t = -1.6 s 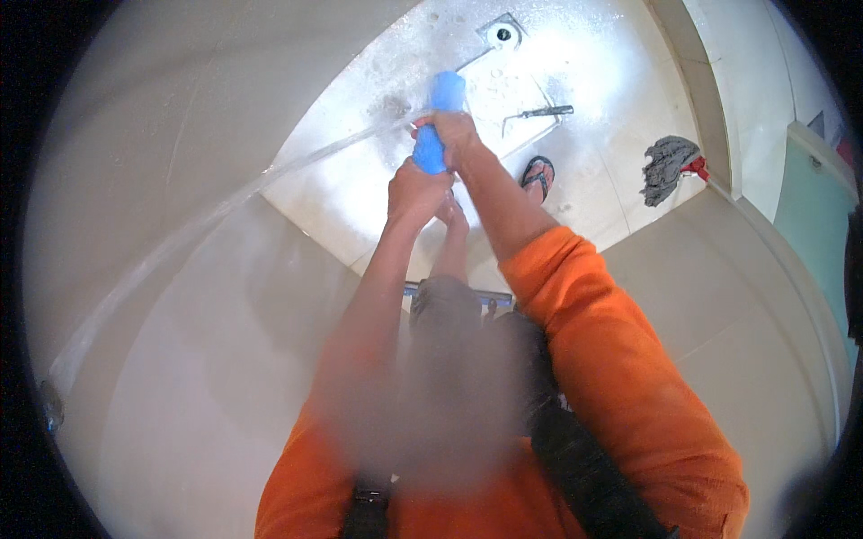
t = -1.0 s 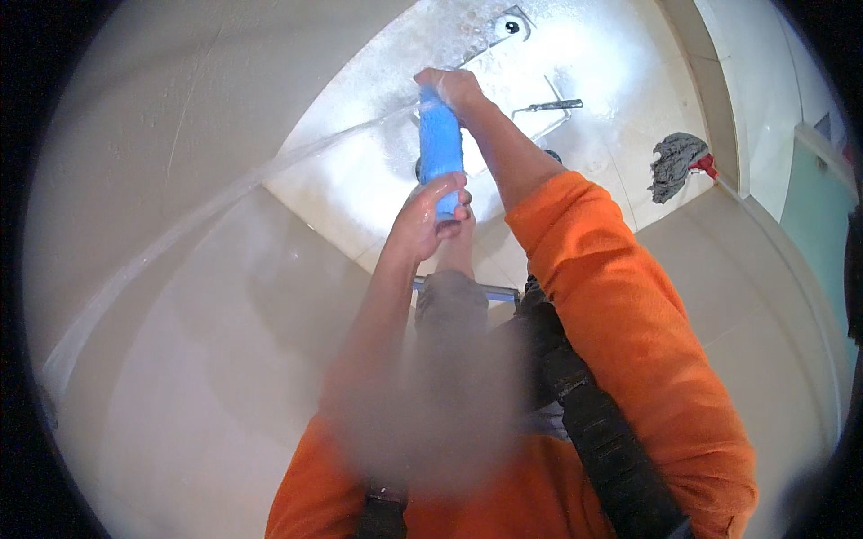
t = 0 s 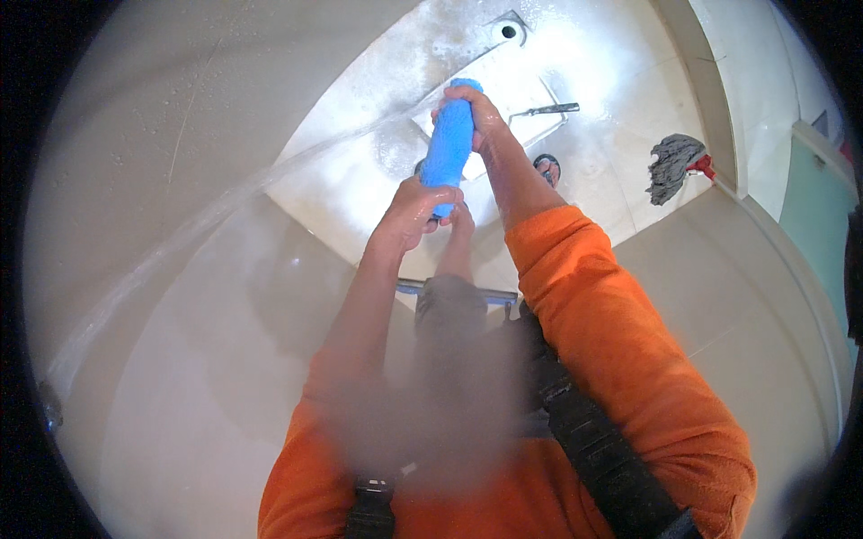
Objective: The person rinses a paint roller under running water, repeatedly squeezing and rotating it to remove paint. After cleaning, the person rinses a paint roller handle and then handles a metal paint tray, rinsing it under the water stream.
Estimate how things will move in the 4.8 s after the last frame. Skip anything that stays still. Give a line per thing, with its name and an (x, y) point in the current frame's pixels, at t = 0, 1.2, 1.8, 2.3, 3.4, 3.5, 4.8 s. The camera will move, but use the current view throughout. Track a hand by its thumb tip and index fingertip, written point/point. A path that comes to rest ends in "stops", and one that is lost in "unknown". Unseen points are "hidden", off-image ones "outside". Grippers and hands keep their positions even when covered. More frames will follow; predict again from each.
blue paint roller sleeve: (449, 146) (450, 86) (430, 131) (438, 141) (390, 58) (387, 56) (412, 149)
left hand: (453, 197)/(447, 187) (469, 108)/(455, 110) (407, 87)/(418, 77) (422, 74)/(417, 82) (437, 97)/(380, 81) (436, 102)/(379, 88) (409, 190)/(430, 187)
right hand: (435, 94)/(434, 95) (431, 132)/(455, 113) (448, 170)/(430, 174) (444, 193)/(459, 173) (390, 74)/(383, 91) (392, 73)/(384, 91) (392, 105)/(395, 102)

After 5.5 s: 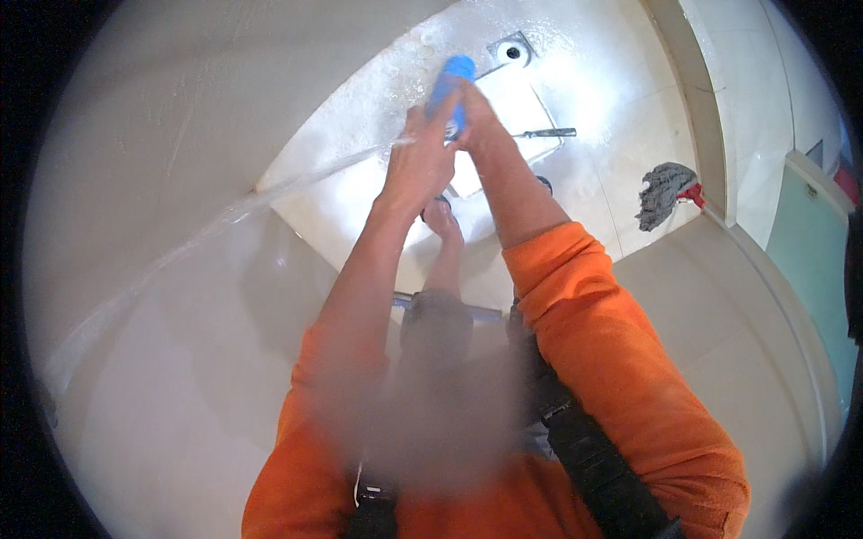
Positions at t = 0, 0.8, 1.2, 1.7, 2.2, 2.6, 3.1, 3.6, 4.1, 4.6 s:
blue paint roller sleeve: (449, 97) (447, 136) (437, 128) (446, 197) (462, 197) (451, 153) (424, 90) (425, 155) (457, 163) (494, 83)
left hand: (454, 142)/(443, 118) (476, 133)/(442, 111) (458, 122)/(428, 96) (444, 124)/(445, 112) (432, 104)/(441, 103) (462, 117)/(425, 110) (425, 140)/(407, 133) (442, 182)/(444, 184) (458, 199)/(458, 201) (469, 121)/(462, 99)
right hand: (439, 81)/(437, 94) (444, 168)/(457, 142) (442, 154)/(449, 128) (426, 204)/(429, 189) (465, 183)/(434, 196) (428, 161)/(447, 154) (384, 122)/(420, 110) (412, 115)/(418, 111) (433, 113)/(442, 115) (461, 73)/(463, 82)

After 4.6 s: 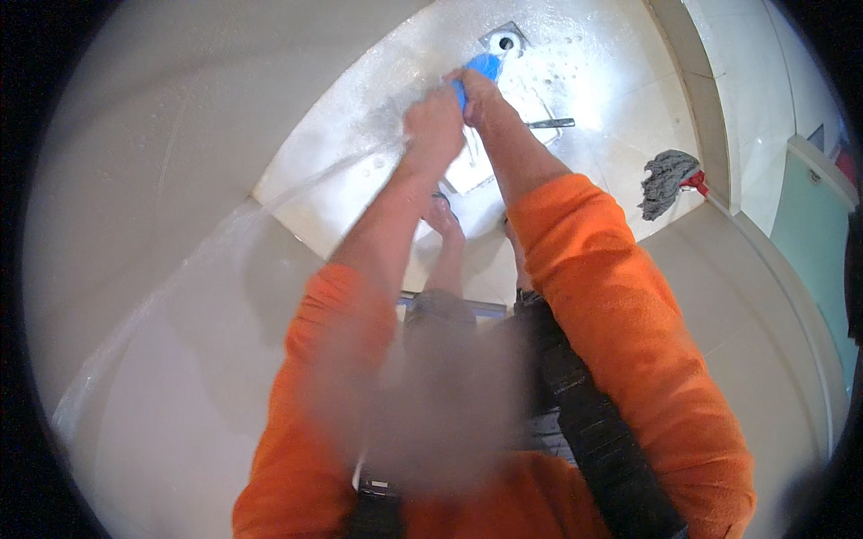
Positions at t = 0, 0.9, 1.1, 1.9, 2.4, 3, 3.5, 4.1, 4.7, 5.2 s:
blue paint roller sleeve: (473, 78) (433, 134) (405, 116) (416, 168) (409, 162) (417, 132) (412, 145) (421, 125) (440, 138) (417, 138)
left hand: (450, 120)/(441, 97) (452, 153)/(436, 136) (385, 100)/(389, 101) (437, 204)/(430, 197) (428, 208)/(410, 197) (406, 140)/(410, 129) (428, 147)/(422, 147) (441, 142)/(426, 118) (412, 130)/(406, 127) (444, 149)/(416, 120)
right hand: (439, 71)/(443, 79) (432, 100)/(426, 106) (419, 93)/(400, 98) (394, 121)/(407, 105) (393, 140)/(408, 129) (391, 149)/(405, 118) (394, 114)/(426, 93) (425, 104)/(408, 120) (425, 154)/(432, 142) (432, 150)/(436, 125)

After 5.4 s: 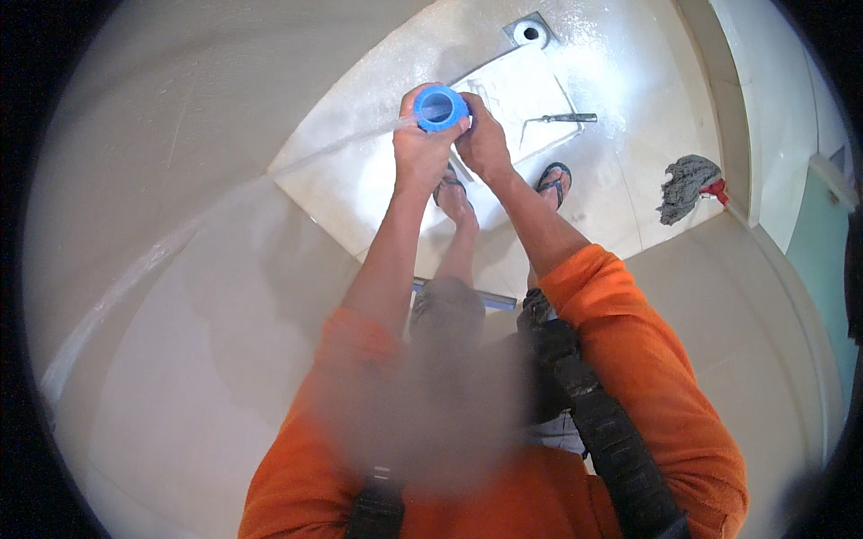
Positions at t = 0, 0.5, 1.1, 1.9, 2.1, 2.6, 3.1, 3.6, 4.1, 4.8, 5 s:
blue paint roller sleeve: (441, 110) (443, 130) (449, 131) (647, 262) (653, 254) (659, 262) stops
paint roller frame with dark handle: (534, 120) (534, 120) (534, 120) (534, 120) (534, 120) (534, 120) (545, 127) (526, 146) (501, 138) (497, 166) (493, 162)
left hand: (467, 122)/(438, 90) (449, 77)/(432, 80) (462, 90)/(459, 99) (467, 109)/(457, 110) (477, 113)/(469, 112) (442, 86)/(448, 96) (471, 115)/(469, 119) (435, 121)/(436, 124) (449, 68)/(455, 67) (460, 85)/(469, 85) (470, 101)/(471, 87)
right hand: (453, 128)/(460, 101) (447, 170)/(454, 143) (449, 129)/(444, 153) (648, 280)/(657, 269) (656, 276)/(666, 261) (634, 238)/(645, 226) (564, 124)/(557, 110) (537, 157)/(542, 155) (507, 172)/(515, 180) (501, 204)/(506, 221) (498, 208)/(505, 226)

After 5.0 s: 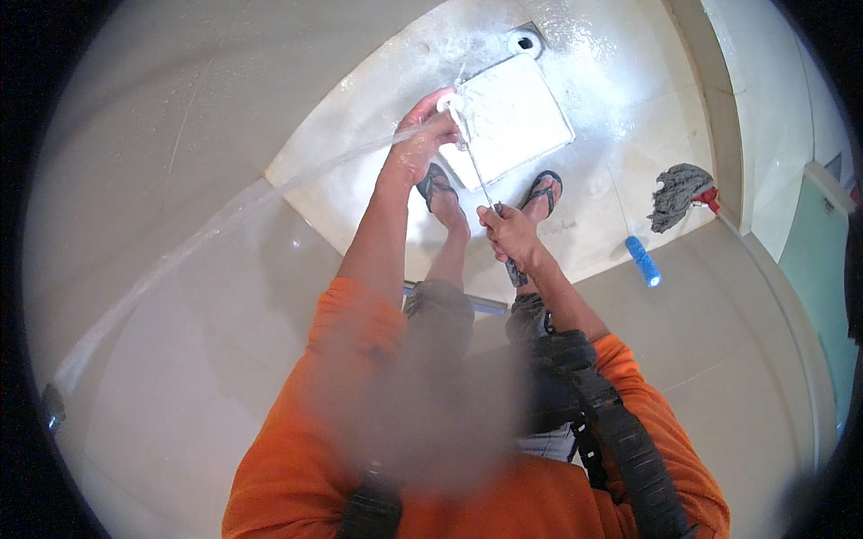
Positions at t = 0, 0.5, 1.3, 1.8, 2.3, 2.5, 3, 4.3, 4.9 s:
paint roller frame with dark handle: (475, 164) (463, 168) (449, 168) (438, 191) (470, 173) (432, 172) (434, 165) (448, 180) (425, 140)
left hand: (453, 106)/(454, 93) (446, 108)/(449, 94) (372, 60)/(436, 69) (386, 72)/(433, 76) (408, 100)/(427, 106) (390, 117)/(415, 131) (398, 109)/(408, 134) (430, 102)/(437, 103) (389, 98)/(404, 104)
right hand: (480, 208)/(487, 225) (465, 214)/(471, 234) (466, 173)/(465, 174) (421, 98)/(424, 102) (436, 125)/(443, 114) (412, 131)/(427, 139) (412, 118)/(429, 127) (442, 124)/(449, 118) (412, 140)/(410, 127)

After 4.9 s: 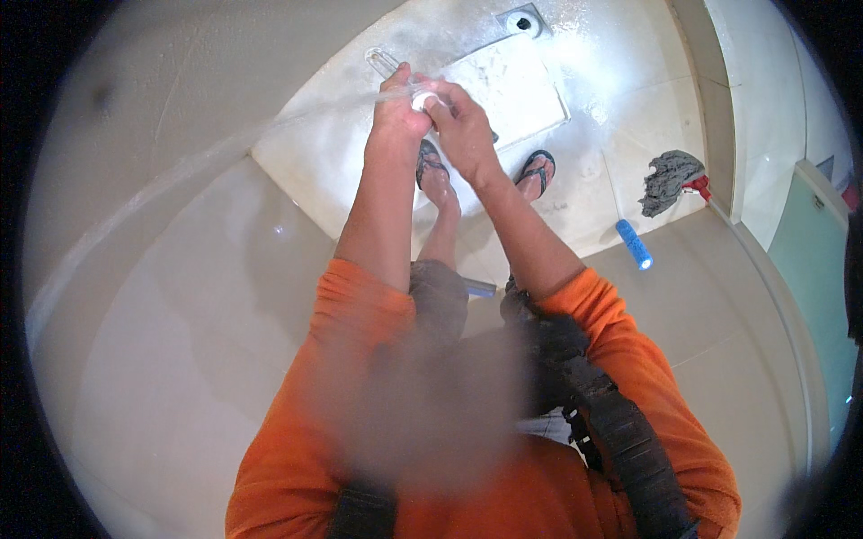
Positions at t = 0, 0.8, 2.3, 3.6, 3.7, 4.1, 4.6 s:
paint roller frame with dark handle: (434, 108) (437, 78) (462, 115) (426, 123) (446, 136) (473, 103) (455, 105)
left hand: (401, 65)/(415, 71) (426, 50)/(440, 56) (461, 57)/(477, 77) (398, 54)/(429, 59) (418, 55)/(448, 59) (407, 36)/(432, 38) (423, 37)/(454, 49)
right hand: (425, 103)/(422, 92) (438, 90)/(450, 67) (469, 127)/(467, 130) (434, 61)/(434, 58) (437, 64)/(437, 66) (482, 91)/(483, 75) (449, 114)/(448, 112)

